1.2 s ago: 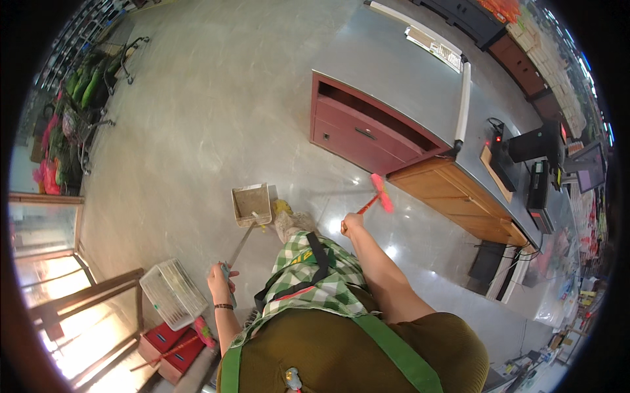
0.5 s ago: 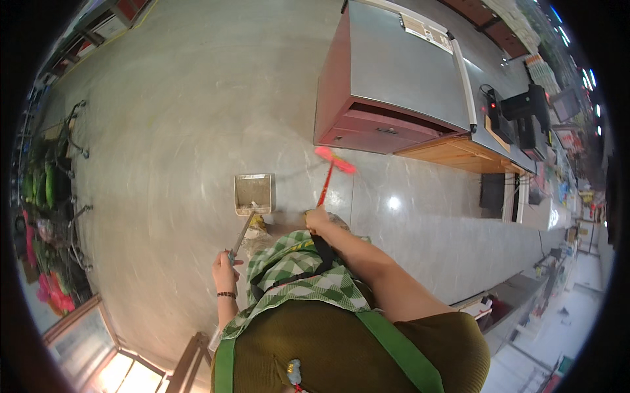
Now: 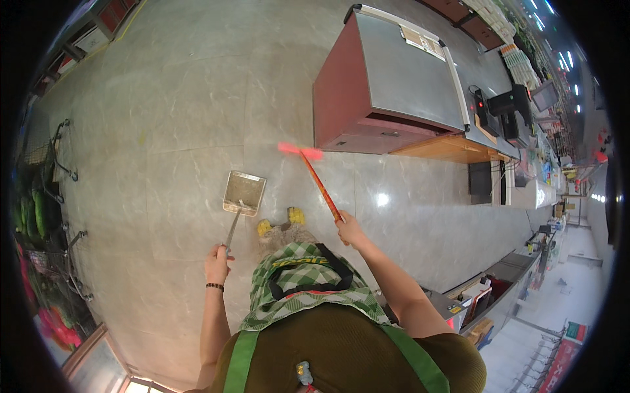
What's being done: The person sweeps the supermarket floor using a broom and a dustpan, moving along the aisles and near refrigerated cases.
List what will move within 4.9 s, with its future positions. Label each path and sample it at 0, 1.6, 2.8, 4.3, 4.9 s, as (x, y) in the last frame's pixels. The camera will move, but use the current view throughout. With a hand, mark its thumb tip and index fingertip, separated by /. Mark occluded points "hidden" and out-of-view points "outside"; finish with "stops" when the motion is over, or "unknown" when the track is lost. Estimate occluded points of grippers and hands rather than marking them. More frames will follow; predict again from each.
pink broom with red handle: (310, 167) (307, 201) (252, 188) (235, 220) (256, 216)
long-handled metal dustpan: (244, 196) (299, 187) (251, 204) (195, 289) (203, 274)
left hand: (223, 247)/(229, 251) (297, 180)/(290, 188) (234, 232)/(237, 237) (205, 285)/(211, 284) (209, 291)/(220, 290)
right hand: (337, 223)/(336, 216) (334, 244)/(330, 235) (329, 240)/(322, 232) (284, 225)/(287, 227) (299, 229)/(306, 232)

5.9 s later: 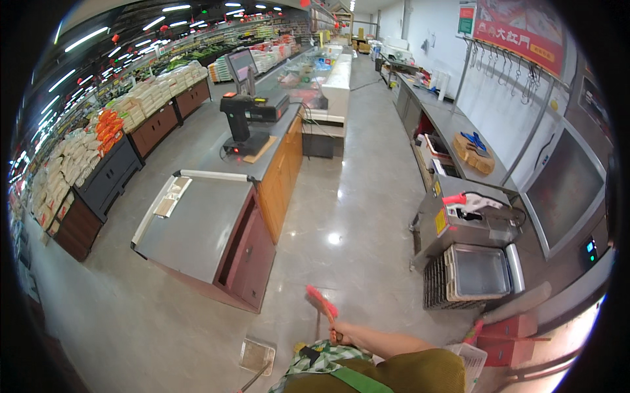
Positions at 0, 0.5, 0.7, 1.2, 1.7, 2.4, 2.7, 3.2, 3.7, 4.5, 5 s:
pink broom with red handle: (326, 309) (214, 323) (171, 319) (120, 297) (107, 245) (132, 195) (149, 178) (175, 143) (206, 137) (252, 120) (241, 136)
long-handled metal dustpan: (257, 358) (198, 347) (172, 345) (138, 338) (111, 295) (104, 225) (118, 191) (145, 154) (171, 126) (208, 118) (210, 111)
left hand: (221, 392)/(231, 391) outside/(198, 392) (171, 382)/(178, 384) (128, 356)/(133, 358) (96, 317)/(101, 317) (97, 231)/(96, 232) (107, 200)/(107, 202) (132, 163)/(133, 165) (160, 133)/(161, 135) (187, 115)/(187, 116) (189, 112)/(190, 113)
right hand: (326, 329)/(332, 330) (239, 337)/(244, 337) (195, 337)/(199, 337) (136, 312)/(138, 313) (110, 261)/(111, 260) (126, 211)/(127, 212) (143, 192)/(142, 192) (167, 159)/(166, 160) (195, 148)/(196, 152) (244, 131)/(244, 135) (223, 143)/(220, 148)

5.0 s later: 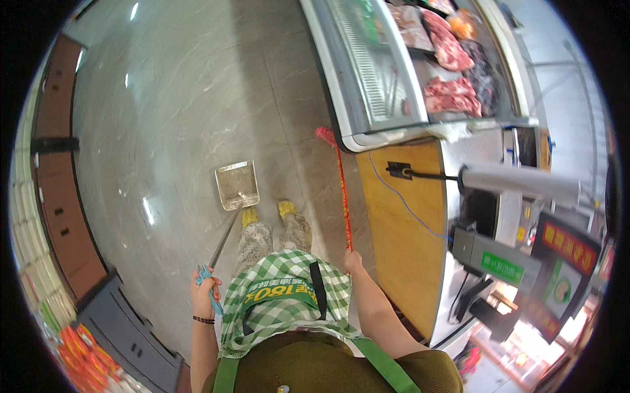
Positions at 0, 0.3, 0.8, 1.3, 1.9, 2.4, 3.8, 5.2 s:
pink broom with red handle: (341, 174) (339, 206) (352, 199) (362, 244) (380, 298) (383, 295) (332, 223) (317, 220)
long-handled metal dustpan: (237, 188) (252, 203) (285, 226) (308, 246) (347, 260) (350, 259) (345, 211) (267, 218)
left hand: (213, 281)/(210, 271) (220, 284)/(217, 274) (227, 289)/(225, 279) (253, 299)/(251, 290) (285, 302)/(285, 292) (289, 305)/(289, 295) (329, 234)/(323, 228) (229, 245)/(226, 238)
right hand: (349, 247)/(348, 257) (335, 271)/(333, 280) (354, 251)/(354, 256) (347, 297)/(341, 305) (350, 339)/(341, 344) (350, 291)/(349, 292) (294, 266)/(286, 271) (323, 303)/(319, 314)

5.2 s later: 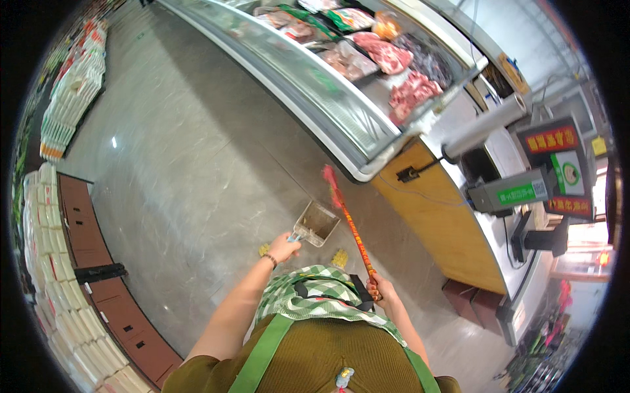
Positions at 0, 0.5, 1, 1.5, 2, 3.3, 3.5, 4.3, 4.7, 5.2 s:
pink broom with red handle: (348, 218) (321, 206) (281, 170) (230, 97) (209, 67) (135, 48) (132, 49) (128, 56) (124, 53) (103, 75)
long-handled metal dustpan: (316, 224) (206, 207) (149, 171) (137, 138) (134, 93) (122, 61) (123, 62) (121, 61) (117, 63) (99, 80)
left hand: (298, 245)/(296, 244) (199, 245)/(200, 244) (144, 199)/(145, 202) (129, 156)/(130, 161) (125, 103)/(126, 109) (124, 56)/(125, 62) (125, 57)/(126, 64) (126, 54)/(127, 58) (118, 62)/(118, 69) (105, 70)/(107, 75)
right hand: (373, 274)/(371, 283) (328, 218)/(326, 221) (271, 151)/(272, 147) (225, 81)/(225, 79) (209, 60)/(210, 58) (140, 47)/(140, 46) (139, 44)/(139, 43) (142, 38)/(142, 37) (138, 38)/(140, 37) (119, 53)/(121, 51)

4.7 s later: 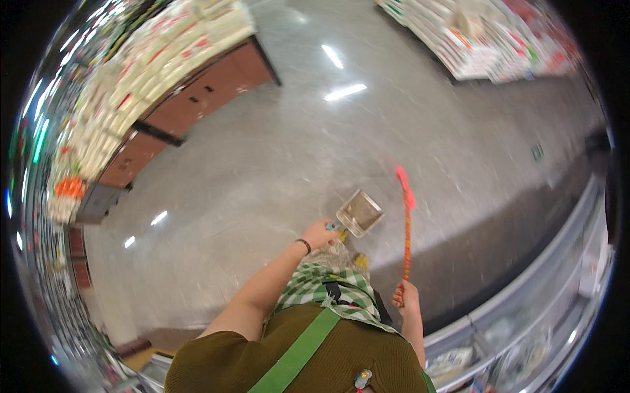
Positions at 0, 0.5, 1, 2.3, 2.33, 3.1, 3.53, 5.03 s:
pink broom with red handle: (408, 216) (341, 164) (240, 130) (259, 87) (260, 84) (232, 103) (233, 113) (344, 175)
long-handled metal dustpan: (359, 214) (258, 207) (197, 173) (211, 94) (210, 94) (199, 112) (205, 114) (280, 122)
left hand: (335, 234)/(331, 223) (251, 245)/(254, 239) (201, 209)/(202, 210) (186, 127)/(189, 128) (185, 126)/(188, 127) (192, 123)/(194, 127) (196, 124)/(198, 125) (284, 126)/(282, 129)
right hand: (404, 279)/(400, 286) (374, 231)/(374, 239) (284, 152)/(295, 154) (274, 111)/(276, 119) (273, 109)/(275, 117) (249, 116)/(250, 120) (244, 136)/(246, 139) (306, 186)/(299, 194)

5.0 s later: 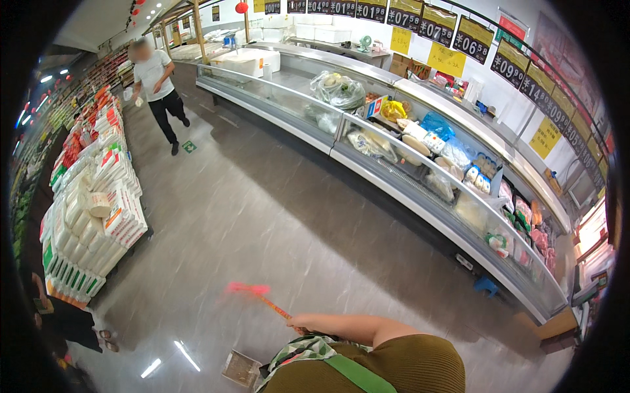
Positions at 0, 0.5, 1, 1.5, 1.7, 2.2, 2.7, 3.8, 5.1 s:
pink broom with red handle: (264, 300) (322, 246) (314, 206) (310, 156) (310, 151) (297, 143) (270, 127) (245, 114) (203, 97)
long-handled metal dustpan: (241, 369) (235, 288) (233, 202) (238, 149) (234, 140) (218, 125) (214, 112) (187, 106) (175, 100)
left hand: (243, 364)/(246, 366) (223, 322)/(225, 324) (217, 221)/(216, 223) (212, 167)/(213, 169) (210, 156)/(210, 158) (200, 132)/(201, 135) (195, 117)/(195, 119) (172, 112)/(173, 113) (169, 104)/(169, 106)
right hand: (285, 325)/(294, 327) (317, 274)/(323, 277) (309, 224)/(312, 226) (295, 170)/(296, 170) (292, 162)/(292, 161) (289, 145)/(288, 144) (256, 134)/(255, 133) (240, 120)/(239, 117) (204, 98)/(204, 99)

